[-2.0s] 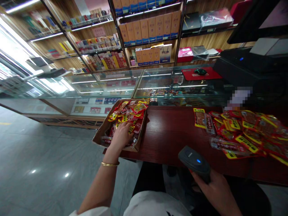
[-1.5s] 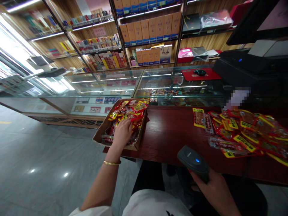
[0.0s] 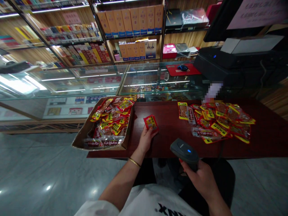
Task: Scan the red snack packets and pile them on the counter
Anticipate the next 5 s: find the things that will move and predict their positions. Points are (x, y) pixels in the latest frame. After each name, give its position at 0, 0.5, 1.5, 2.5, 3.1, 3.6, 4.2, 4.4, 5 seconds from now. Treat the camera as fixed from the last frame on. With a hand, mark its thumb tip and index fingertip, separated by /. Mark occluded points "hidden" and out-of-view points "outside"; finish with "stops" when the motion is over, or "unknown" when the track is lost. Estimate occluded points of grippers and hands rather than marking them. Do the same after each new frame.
dark gray barcode scanner: (185, 153) (186, 151) (197, 155) (185, 152) (189, 153) (188, 153) (189, 153) (188, 152) (184, 152)
small red snack packet: (151, 124) (151, 123) hidden (191, 113) stops
red snack packet with yellow ends: hidden hidden hidden (100, 124) (146, 132) (153, 137) (153, 129) (154, 126) (161, 131)
right hand: (182, 161)/(181, 160) (183, 159)/(182, 159) (194, 162)/(194, 164) (181, 160)/(182, 158) (186, 162)/(187, 162) (185, 161)/(185, 160) (185, 160)/(186, 159) (184, 160)/(185, 158) (183, 160)/(182, 156)

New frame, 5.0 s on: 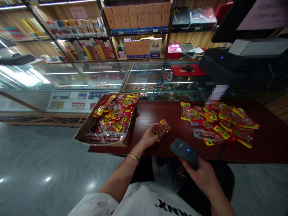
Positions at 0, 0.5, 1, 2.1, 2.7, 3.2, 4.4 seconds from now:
dark gray barcode scanner: (184, 152) (189, 157) (191, 156) (186, 152) (188, 155) (189, 155) (191, 149)
red snack packet with yellow ends: (162, 130) (160, 130) (161, 128) (194, 112) stops
red snack packet with yellow ends: hidden hidden hidden hidden (110, 122) (114, 119) (158, 125)
left hand: (160, 136)/(161, 126) (155, 133)/(154, 128) (156, 132)/(155, 126) (122, 125)/(123, 120) (117, 127)/(118, 128) (112, 115)/(112, 113) (153, 125)/(154, 124)
right hand: (184, 160)/(182, 156) (187, 165)/(188, 168) (189, 163)/(189, 163) (183, 161)/(184, 161) (184, 164)/(185, 164) (186, 163)/(187, 164) (187, 155)/(187, 158)

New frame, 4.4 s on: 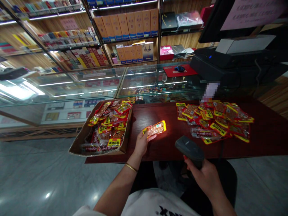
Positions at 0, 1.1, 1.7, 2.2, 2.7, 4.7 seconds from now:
dark gray barcode scanner: (189, 151) (200, 156) (185, 155) (192, 154) (191, 154) (200, 160)
red snack packet with yellow ends: (154, 129) (188, 113) stops
red snack packet with yellow ends: (115, 137) (115, 137) (116, 133) (149, 130) (146, 136) (195, 115)
left hand: (150, 129)/(151, 127) (169, 134)/(169, 131) (119, 137)/(115, 130) (148, 133)/(147, 124) (146, 127)/(151, 127) (186, 112)/(186, 110)
right hand: (186, 158)/(187, 160) (192, 164)/(196, 169) (181, 164)/(182, 163) (187, 162)/(188, 163) (187, 162)/(187, 163) (197, 168)/(195, 166)

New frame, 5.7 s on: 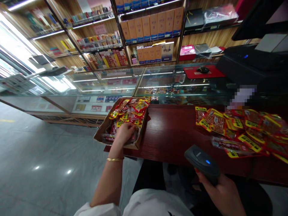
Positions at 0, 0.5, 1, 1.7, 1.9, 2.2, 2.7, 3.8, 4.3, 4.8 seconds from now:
dark gray barcode scanner: (202, 163) (206, 164) (207, 164) (205, 163) (205, 163) (206, 162) (212, 164) (198, 164) (204, 164) (207, 164)
clear packet with dark red snack: (132, 134) (156, 128) (163, 130) (163, 135) (164, 135) (166, 134) (181, 127) (226, 123) stops
clear packet with dark red snack: hidden hidden hidden hidden hidden hidden hidden (130, 139) (123, 122) (152, 124)
left hand: (133, 127)/(134, 131) (158, 121)/(165, 123) (166, 133)/(166, 128) (162, 125)/(170, 132) (163, 125)/(170, 132) (165, 125)/(171, 132) (183, 129)/(181, 127) (128, 143)/(129, 137) (130, 125)/(127, 121) (152, 127)/(152, 124)
right hand: (198, 172)/(198, 170) (202, 173)/(202, 171) (205, 173)/(203, 170) (203, 171)/(201, 168) (203, 171)/(201, 168) (205, 171)/(203, 168) (211, 173)/(207, 169) (194, 173)/(194, 171) (200, 173)/(200, 171) (201, 172)/(202, 173)

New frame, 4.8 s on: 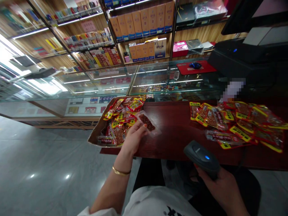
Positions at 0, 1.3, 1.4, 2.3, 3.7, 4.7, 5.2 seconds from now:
dark gray barcode scanner: (202, 158) (205, 159) (206, 159) (206, 158) (198, 159) (210, 162) (195, 157)
clear packet with dark red snack: (147, 122) (170, 138) (171, 137) (214, 116) (214, 116) hidden hidden
clear packet with dark red snack: hidden hidden hidden hidden (171, 129) (212, 114) (212, 114)
left hand: (147, 126)/(147, 122) (170, 131)/(175, 137) (171, 132)/(175, 135) (142, 127)/(145, 123) (169, 131)/(172, 128) (200, 119)/(200, 113) (120, 137)/(124, 129)
right hand: (197, 167)/(198, 167) (204, 167)/(202, 163) (205, 167)/(203, 162) (202, 167)/(204, 168) (198, 168)/(196, 163) (209, 170)/(207, 165) (192, 166)/(192, 161)

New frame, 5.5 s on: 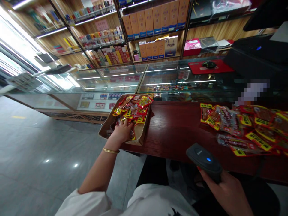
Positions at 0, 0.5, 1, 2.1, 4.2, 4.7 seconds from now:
dark gray barcode scanner: (204, 161) (208, 161) (217, 163) (211, 162) (229, 170) (210, 162)
red snack packet with yellow ends: (130, 132) (132, 119) (180, 125) (191, 135) (241, 109) (241, 109)
left hand: (130, 136)/(133, 123) (127, 116)/(128, 116) (171, 124)/(173, 124) (176, 131)/(176, 128) (215, 120)/(214, 112) (125, 120)/(127, 114)
right hand: (202, 170)/(201, 166) (205, 169)/(206, 169) (212, 172)/(211, 169) (209, 170)/(207, 167) (222, 175)/(220, 176) (206, 169)/(205, 169)

